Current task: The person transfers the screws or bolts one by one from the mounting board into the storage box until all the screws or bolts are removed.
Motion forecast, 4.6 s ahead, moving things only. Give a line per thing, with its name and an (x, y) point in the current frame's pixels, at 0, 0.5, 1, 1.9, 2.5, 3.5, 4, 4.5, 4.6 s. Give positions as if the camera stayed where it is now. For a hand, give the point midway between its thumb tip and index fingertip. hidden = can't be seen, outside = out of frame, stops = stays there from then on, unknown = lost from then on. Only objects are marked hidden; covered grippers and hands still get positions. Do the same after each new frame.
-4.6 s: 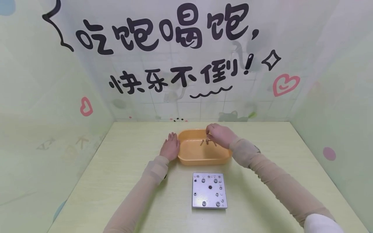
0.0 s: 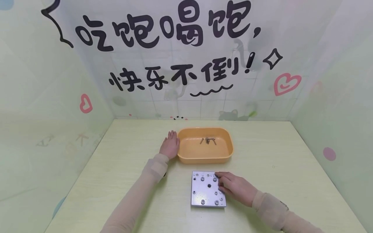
small metal screw: (220, 184) (219, 181) (217, 160) (215, 138) (212, 144) stops
right hand: (214, 187) (214, 181) (212, 159) (209, 135) (207, 136) (197, 147) (190, 169) (188, 185) (188, 186)

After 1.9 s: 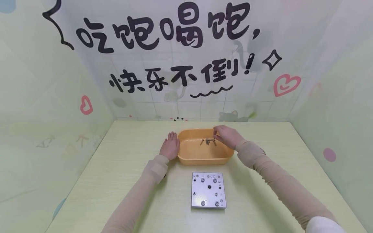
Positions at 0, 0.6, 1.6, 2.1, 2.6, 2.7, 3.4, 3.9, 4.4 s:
small metal screw: (214, 139) (212, 145) stops
right hand: (209, 135) (207, 137) (197, 148) (190, 170) (188, 186) (188, 187) (188, 193) (188, 191) (187, 190)

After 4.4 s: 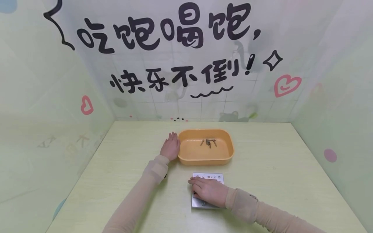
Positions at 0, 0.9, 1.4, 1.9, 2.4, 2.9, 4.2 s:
small metal screw: (195, 193) (200, 163) (207, 146) (213, 139) (214, 140) stops
right hand: (187, 190) (195, 164) (201, 143) (207, 136) (209, 136) (209, 138) (212, 162)

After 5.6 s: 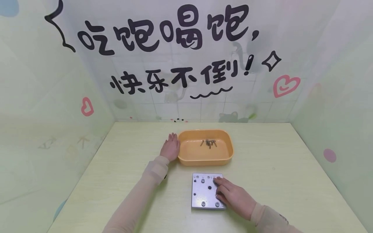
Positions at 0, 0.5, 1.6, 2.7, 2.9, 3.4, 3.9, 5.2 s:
small metal screw: (216, 194) (216, 194) (215, 194) (215, 137) (215, 136) (214, 138) (213, 147) (213, 147)
right hand: (212, 194) (210, 194) (210, 192) (210, 135) (209, 133) (209, 133) (208, 133) (210, 169)

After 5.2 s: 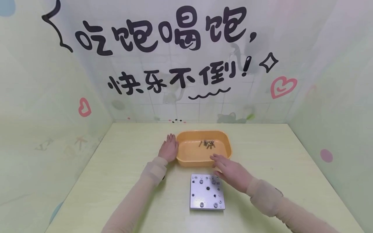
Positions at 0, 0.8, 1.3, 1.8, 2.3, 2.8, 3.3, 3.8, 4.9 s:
small metal screw: (220, 202) (220, 201) (220, 201) (219, 201) (219, 201) (217, 197) (214, 188) (216, 168) (207, 133)
right hand: (208, 170) (209, 196) (215, 201) (213, 202) (212, 199) (211, 195) (209, 186) (210, 167) (199, 130)

